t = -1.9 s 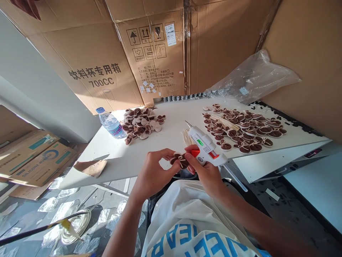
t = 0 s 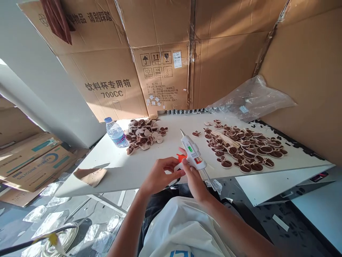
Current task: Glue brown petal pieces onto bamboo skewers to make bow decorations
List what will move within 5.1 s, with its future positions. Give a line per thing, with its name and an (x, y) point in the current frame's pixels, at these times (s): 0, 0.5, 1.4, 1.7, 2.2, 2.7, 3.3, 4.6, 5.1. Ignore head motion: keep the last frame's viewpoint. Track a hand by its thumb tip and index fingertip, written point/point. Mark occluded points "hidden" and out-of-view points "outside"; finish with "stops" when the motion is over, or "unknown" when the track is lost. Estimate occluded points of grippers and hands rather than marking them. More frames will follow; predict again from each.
white hot glue gun: (190, 154) (158, 164) (164, 160) stops
short beige cord: hidden hidden (208, 151) (209, 145) (208, 144) (201, 146) hidden (185, 177) (186, 178)
left hand: (187, 171)/(188, 166) (158, 170)/(151, 178) (160, 165)/(159, 164) (163, 160)/(161, 158) (174, 163)/(173, 159) (193, 156)/(195, 149) (194, 158)/(189, 134) (188, 184)/(184, 191) (191, 181)/(186, 196)
right hand: (181, 158)/(173, 154) (199, 160)/(199, 158) (213, 152)/(212, 156) (217, 147)/(214, 146) (216, 146)/(216, 144) (209, 148)/(208, 146) (221, 145)/(223, 143) (190, 176)/(183, 177) (187, 176)/(182, 179)

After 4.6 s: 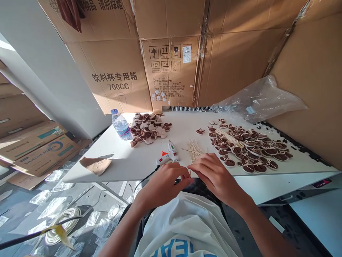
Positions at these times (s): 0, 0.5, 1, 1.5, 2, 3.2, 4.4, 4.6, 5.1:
short beige cord: (190, 171) (191, 172) (187, 164) (187, 162) (188, 162) (194, 167) (205, 176) stops
left hand: (193, 179)/(187, 185) (197, 175)/(191, 189) (188, 168)/(191, 169) (180, 162)/(181, 165) (182, 164)/(180, 172) (192, 169)/(194, 172) (200, 184)/(207, 179) (198, 179)/(207, 178) (203, 178)/(209, 178)
right hand: (195, 171)/(188, 172) (192, 170)/(187, 173) (190, 171)/(183, 166) (196, 168)/(192, 161) (198, 168)/(194, 167) (195, 169)/(192, 172) (208, 178)/(208, 181) (205, 177)/(206, 181) (206, 175)/(206, 180)

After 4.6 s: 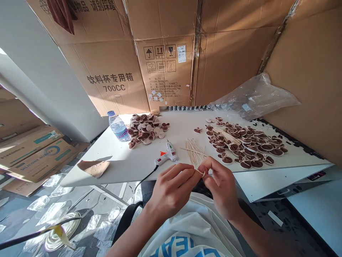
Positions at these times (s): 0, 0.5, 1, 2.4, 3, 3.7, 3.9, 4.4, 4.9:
short beige cord: (201, 173) (202, 173) (199, 173) (193, 168) (192, 171) (193, 171) (193, 171) (193, 167) (191, 168)
left hand: (195, 176)/(204, 176) (200, 175)/(205, 175) (197, 176)/(201, 175) (198, 166)/(191, 171) (196, 171)/(190, 172) (199, 171)/(191, 175) (198, 172)/(190, 177) (196, 166)/(191, 171) (193, 166)/(188, 171)
right hand: (202, 174)/(203, 178) (203, 173)/(203, 177) (202, 175)/(201, 178) (195, 166)/(199, 170) (195, 170)/(197, 173) (195, 176)/(197, 175) (194, 176)/(198, 176) (196, 169)/(199, 171) (193, 169)/(195, 171)

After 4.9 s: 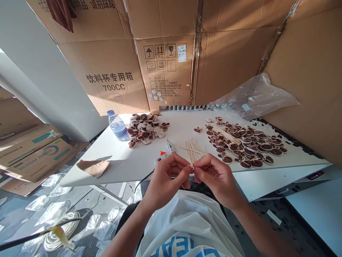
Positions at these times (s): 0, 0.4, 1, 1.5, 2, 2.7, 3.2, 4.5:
left hand: (194, 165)/(189, 170) (196, 163)/(190, 169) (197, 168)/(189, 172) (196, 164)/(191, 166) (192, 166)/(190, 168) (191, 163)/(186, 168) (189, 161)/(189, 162) (189, 166)/(189, 170)
right hand: (194, 168)/(196, 171) (196, 167)/(199, 170) (197, 169)/(199, 171) (198, 167)/(199, 168) (193, 167)/(194, 169) (197, 164)/(197, 167) (198, 163)/(198, 163) (196, 166)/(199, 167)

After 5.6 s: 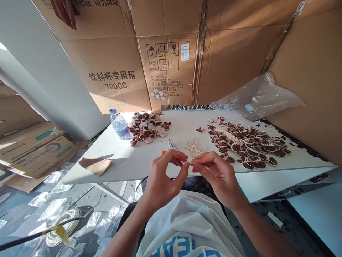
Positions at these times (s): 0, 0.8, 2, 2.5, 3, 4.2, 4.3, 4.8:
white hot glue gun: (171, 147) (171, 153) (178, 146) (183, 144) (199, 144) (208, 145) (208, 145) (212, 144)
short beige cord: (190, 163) hidden hidden hidden (177, 156) (186, 158) (186, 158) hidden
brown petal piece with pale edging: hidden hidden (171, 163) (176, 161) (172, 156) (182, 152) (182, 152) (189, 150)
left hand: (189, 165)/(189, 162) (155, 134)/(153, 131) (174, 154)/(173, 160) (178, 152)/(178, 160) (180, 156)/(179, 159) (189, 159)/(189, 162) (188, 157)/(187, 160) (184, 165)/(183, 166)
right hand: (195, 165)/(197, 166) (170, 159)/(178, 158) (181, 153)/(185, 147) (183, 157)/(179, 148) (195, 151)/(190, 149) (191, 158)/(195, 147) (191, 158)/(195, 147) (195, 151)/(198, 146)

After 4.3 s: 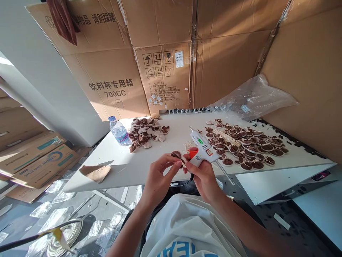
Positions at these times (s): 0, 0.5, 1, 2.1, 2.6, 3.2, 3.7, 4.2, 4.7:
white hot glue gun: (202, 148) (206, 147) (199, 149) hidden (193, 164) stops
brown petal piece with pale edging: (177, 156) (185, 154) (183, 166) (162, 147) stops
left hand: (183, 161)/(183, 164) (179, 168)/(179, 170) (182, 173)/(184, 177) (163, 157)/(165, 157) stops
right hand: (186, 162)/(191, 151) (190, 154)/(194, 149) (186, 157)/(188, 152) unknown

